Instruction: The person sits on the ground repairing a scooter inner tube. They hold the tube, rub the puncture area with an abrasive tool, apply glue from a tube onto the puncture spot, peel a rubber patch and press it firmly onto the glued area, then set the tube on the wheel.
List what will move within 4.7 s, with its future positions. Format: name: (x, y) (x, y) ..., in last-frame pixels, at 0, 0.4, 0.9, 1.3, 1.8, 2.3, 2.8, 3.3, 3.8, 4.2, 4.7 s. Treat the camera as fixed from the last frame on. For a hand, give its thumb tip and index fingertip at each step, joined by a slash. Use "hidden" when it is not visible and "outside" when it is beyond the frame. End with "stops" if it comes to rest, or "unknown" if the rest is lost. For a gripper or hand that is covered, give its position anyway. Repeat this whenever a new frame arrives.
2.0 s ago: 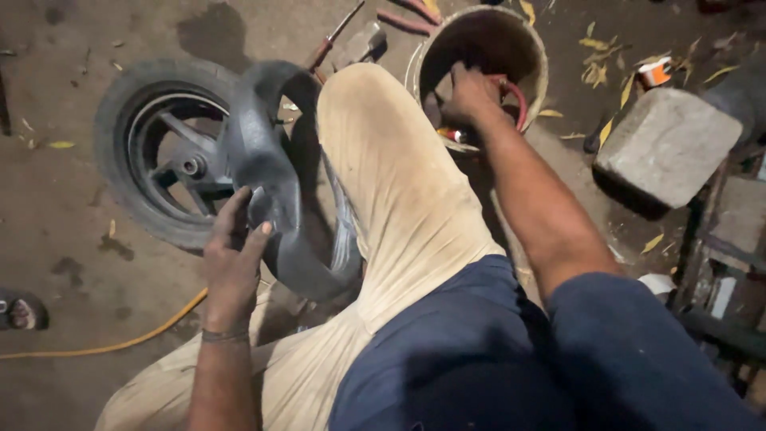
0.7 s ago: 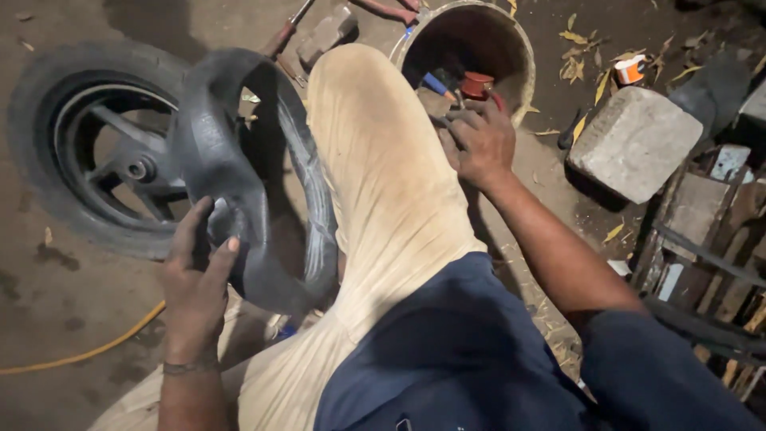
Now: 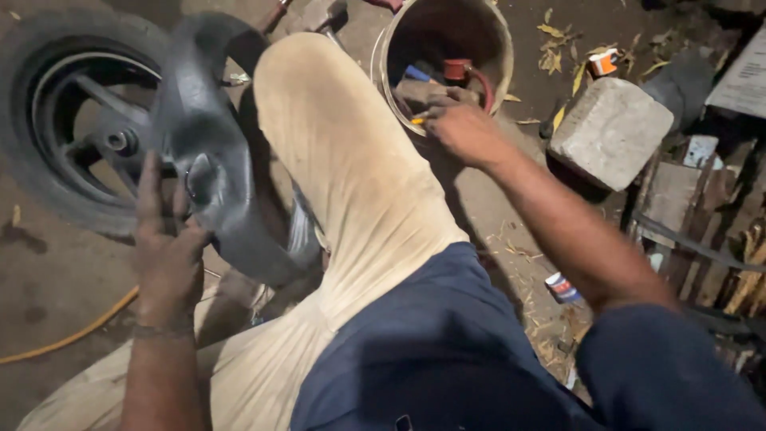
black rubber inner tube: (215, 150) (199, 157) (200, 149) (201, 149) (203, 153) (201, 154) (199, 160) (201, 158) (195, 155) (193, 159) (193, 162)
dirty plastic bucket: (445, 65) (445, 65) (445, 65) (445, 65) (445, 65) (445, 65) (445, 65) (445, 65) (467, 80) (472, 134) (463, 151)
red pressure gauge with hose: (461, 73) (466, 82) (451, 101) (456, 136) (508, 27) (489, 97) (443, 126) (458, 74) (402, 122) stops
left hand: (206, 228)/(152, 156) (196, 229)/(151, 174) (195, 212)/(151, 163) (203, 209)/(152, 161) (203, 213)/(153, 165) (197, 219)/(145, 171) (199, 225)/(149, 177) (204, 224)/(149, 178) (193, 218)/(140, 172) (199, 222)/(153, 185) (199, 226)/(159, 184)
right hand: (437, 136)/(434, 135) (483, 103)/(489, 77) (489, 132)/(481, 112) (481, 154)/(477, 148) (551, 78)/(547, 71) (531, 107)/(539, 92) (486, 122)/(490, 104) (488, 65)/(484, 54) (459, 162)/(444, 143) (477, 134)/(482, 86) (449, 172)/(470, 141)

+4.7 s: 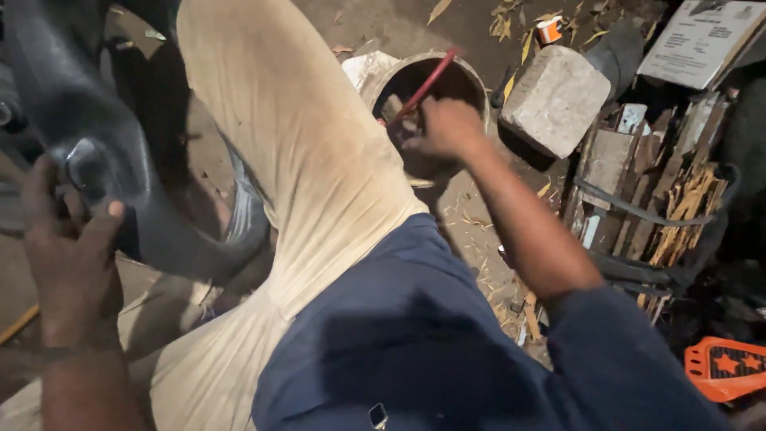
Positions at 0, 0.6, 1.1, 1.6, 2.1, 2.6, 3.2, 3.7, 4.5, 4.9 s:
black rubber inner tube: (108, 134) (113, 142) (106, 133) (111, 133) (108, 137) (109, 130) (110, 130) (111, 134) (195, 147) (154, 147)
thick wooden stick: (394, 110) (429, 131) (412, 129) (393, 126) (393, 126) (393, 126) (393, 126) (393, 126) hidden hidden
small round rubber patch: hidden hidden hidden hidden hidden hidden hidden hidden (426, 96) (347, 110)
left hand: (123, 210)/(64, 163) (114, 210)/(57, 161) (112, 201)/(61, 155) (106, 204)/(60, 150) (96, 204)/(58, 160) (79, 198)/(71, 159) (76, 194)/(69, 158) (81, 191)/(75, 156) (191, 193)/(176, 169) (169, 194)/(161, 206)
right hand: (405, 142)/(425, 109) (422, 120)/(431, 110) (389, 111)/(392, 94) (386, 123)/(388, 101) (390, 98)/(413, 97) (409, 90)/(418, 98) (398, 89)/(402, 96) (397, 83)/(404, 90) (432, 97)/(438, 102) (405, 115)/(409, 122)

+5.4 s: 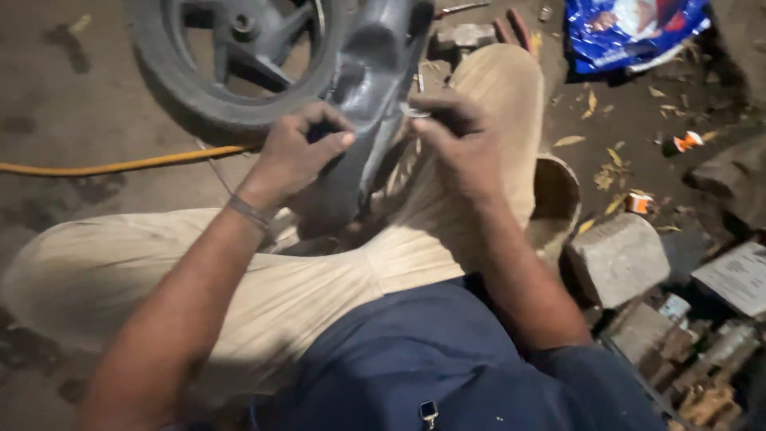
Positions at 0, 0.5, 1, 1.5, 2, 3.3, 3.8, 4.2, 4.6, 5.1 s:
small round rubber patch: (414, 111) (357, 126) (359, 135) (356, 135) (356, 136) (359, 142) (360, 140) (357, 133) (355, 139) (361, 143)
left hand: (349, 138)/(341, 137) (343, 136)/(341, 134) (346, 134)/(342, 132) (344, 136)/(342, 135) (346, 139)/(341, 137) (349, 142)/(342, 142) (354, 141)/(345, 136) (348, 142)/(345, 135) (353, 149)/(347, 139) (356, 153)/(354, 143)
right hand: (418, 123)/(418, 100) (368, 135)/(367, 115) (372, 130)/(368, 124) (360, 151)/(360, 121) (355, 146)/(354, 119) (359, 147)/(359, 130) (364, 146)/(364, 129) (367, 135)/(367, 119) (365, 144)/(362, 130) (364, 163)/(376, 144)

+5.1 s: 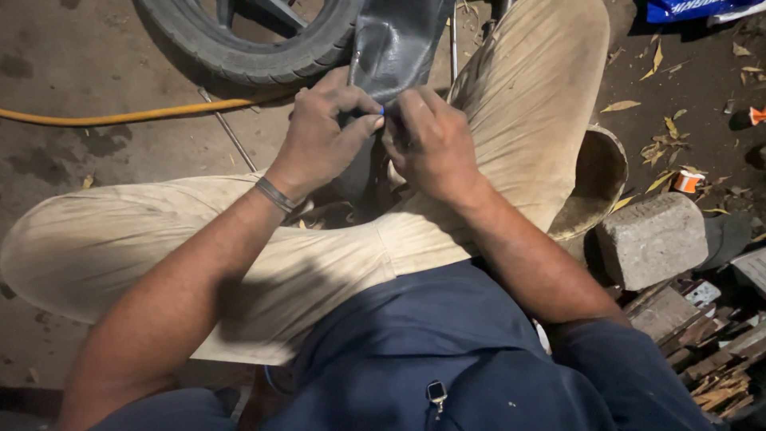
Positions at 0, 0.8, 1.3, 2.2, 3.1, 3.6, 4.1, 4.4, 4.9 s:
black rubber inner tube: (393, 62) (382, 60) (377, 56) (372, 60) (370, 63) (393, 106) (380, 107) (374, 113) (373, 116)
small round rubber patch: (383, 110) (382, 113) (381, 107) (374, 99) (386, 104) (441, 43) hidden hidden hidden
left hand: (376, 122)/(374, 109) (370, 119)/(368, 106) (369, 114)/(366, 101) (361, 107)/(359, 97) (358, 109)/(350, 102) (378, 114)/(359, 112) (361, 139)/(376, 107) (358, 134)/(375, 97) (354, 129)/(370, 111)
right hand: (385, 133)/(400, 112) (395, 116)/(394, 104) (391, 110)/(398, 107) (382, 106)/(386, 103) (398, 101)/(400, 98) (452, 51)/(443, 42) (422, 13)/(410, 24) (398, 48)/(395, 45) unknown

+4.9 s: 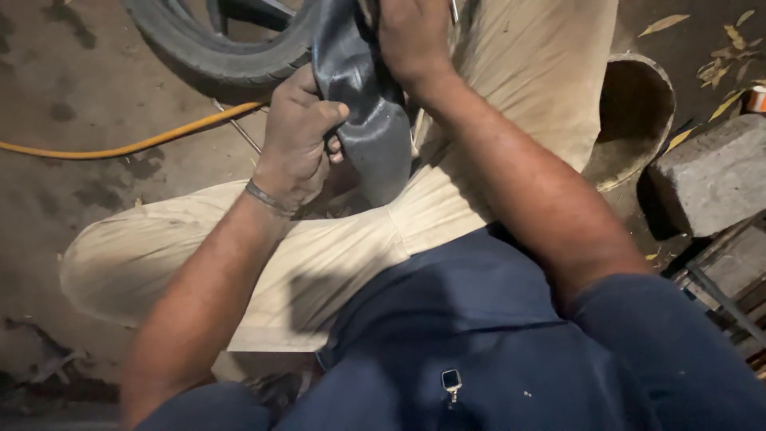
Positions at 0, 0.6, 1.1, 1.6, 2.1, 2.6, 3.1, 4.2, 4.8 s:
black rubber inner tube: (361, 90) (374, 77) (366, 73) (364, 77) (365, 81) (361, 78) (356, 81) (325, 79) (359, 66)
small round rubber patch: hidden hidden (366, 69) (360, 74) (354, 75) (347, 78) (349, 83) (308, 91) (337, 71)
left hand: (344, 107)/(358, 85) (354, 102)/(366, 69) (347, 96)/(360, 67) (346, 87)/(354, 74) (357, 83)/(357, 69) (349, 83)/(352, 74) (342, 72)/(347, 73) (309, 91)/(313, 63) (337, 72)/(342, 47)

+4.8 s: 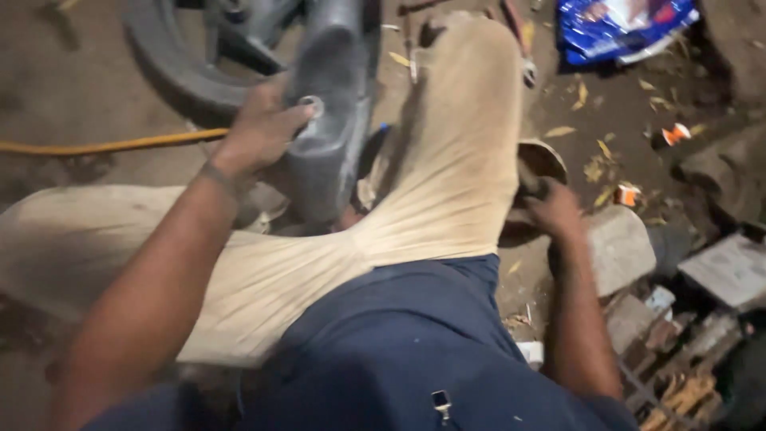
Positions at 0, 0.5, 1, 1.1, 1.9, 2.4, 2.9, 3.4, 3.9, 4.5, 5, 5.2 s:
black rubber inner tube: (329, 108) (324, 90) (328, 116) (338, 110) outside outside outside outside outside outside outside outside
thick wooden stick: (529, 180) (382, 110) (385, 128) (399, 121) outside outside outside outside outside outside outside outside
small round rubber patch: (310, 108) (306, 95) (310, 125) (320, 108) outside outside outside outside outside outside outside outside
red-handled screwdriver: (419, 6) (419, 6) (419, 6) (419, 6) outside outside outside (336, 48) (307, 36) (307, 42) (314, 31) (396, 83)
left hand: (310, 108)/(318, 90) (295, 68)/(293, 42) (315, 110)/(321, 83) (325, 129)/(323, 81) outside outside outside outside outside outside outside outside
right hand: (523, 192)/(538, 169) (373, 134)/(366, 92) (369, 143)/(357, 109) (375, 141)/(366, 104) outside outside (414, 21)/(407, 31) (347, 84)/(341, 83) (339, 83)/(342, 73) (319, 83)/(326, 67) (337, 69)/(337, 69) (347, 79)/(344, 87)

